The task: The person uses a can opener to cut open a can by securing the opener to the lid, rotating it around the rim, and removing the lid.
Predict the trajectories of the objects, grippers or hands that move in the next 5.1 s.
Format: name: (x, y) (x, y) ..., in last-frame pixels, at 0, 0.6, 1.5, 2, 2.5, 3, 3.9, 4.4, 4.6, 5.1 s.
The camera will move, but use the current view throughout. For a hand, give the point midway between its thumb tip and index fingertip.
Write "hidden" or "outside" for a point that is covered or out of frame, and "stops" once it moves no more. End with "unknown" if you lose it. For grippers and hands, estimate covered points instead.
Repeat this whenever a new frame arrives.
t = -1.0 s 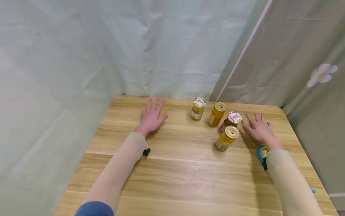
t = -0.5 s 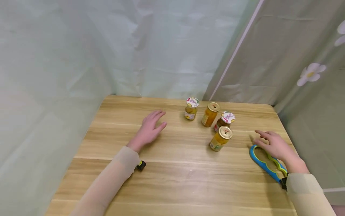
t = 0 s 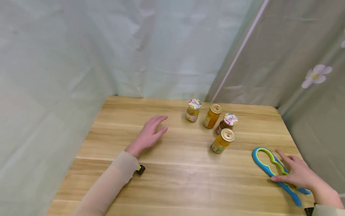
blue and green jar opener: (276, 172) (272, 170) (271, 169) (274, 168) (274, 152) (273, 125) (274, 114) (274, 113) (272, 112) (248, 120)
gold jar lid with a white underside: (228, 135) (228, 135) (228, 135) (228, 135) (228, 135) (228, 135) (228, 135) (227, 136) (227, 136) (219, 133)
left hand: (161, 122) (162, 125) (161, 126) (162, 127) (167, 129) (187, 129) (211, 135) (220, 141) (222, 143) (215, 140)
right hand: (270, 162) (277, 173) (285, 187) (288, 183) (278, 163) (263, 138) (255, 128) (255, 128) (255, 127) (244, 128)

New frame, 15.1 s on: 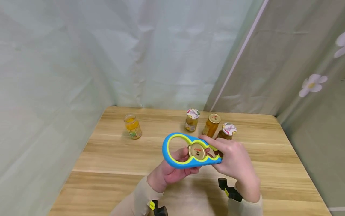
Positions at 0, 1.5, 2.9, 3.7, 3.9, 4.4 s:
gold jar lid with a white underside: (197, 151) (195, 153) (147, 141) (132, 146) stops
left hand: (189, 148) (188, 151) (145, 142) (128, 147) stops

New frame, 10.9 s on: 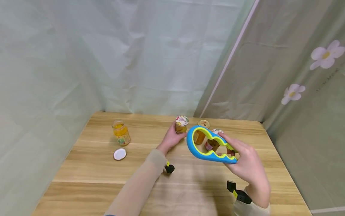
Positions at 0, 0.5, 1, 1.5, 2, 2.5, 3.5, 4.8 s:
blue and green jar opener: (212, 148) (214, 147) (213, 144) (210, 145) (199, 150) (193, 151) (189, 149) (190, 153)
small yellow jam jar with a patterned white lid: (181, 125) (177, 126) (172, 131) (178, 140) (190, 149) (194, 152) (190, 150) (191, 154)
left hand: (177, 126) (174, 128) (170, 133) (177, 143) (187, 153) (191, 157) (187, 154) (187, 160)
right hand: (216, 146) (217, 146) (218, 143) (213, 142) (204, 146) (200, 146) (196, 148) (195, 150)

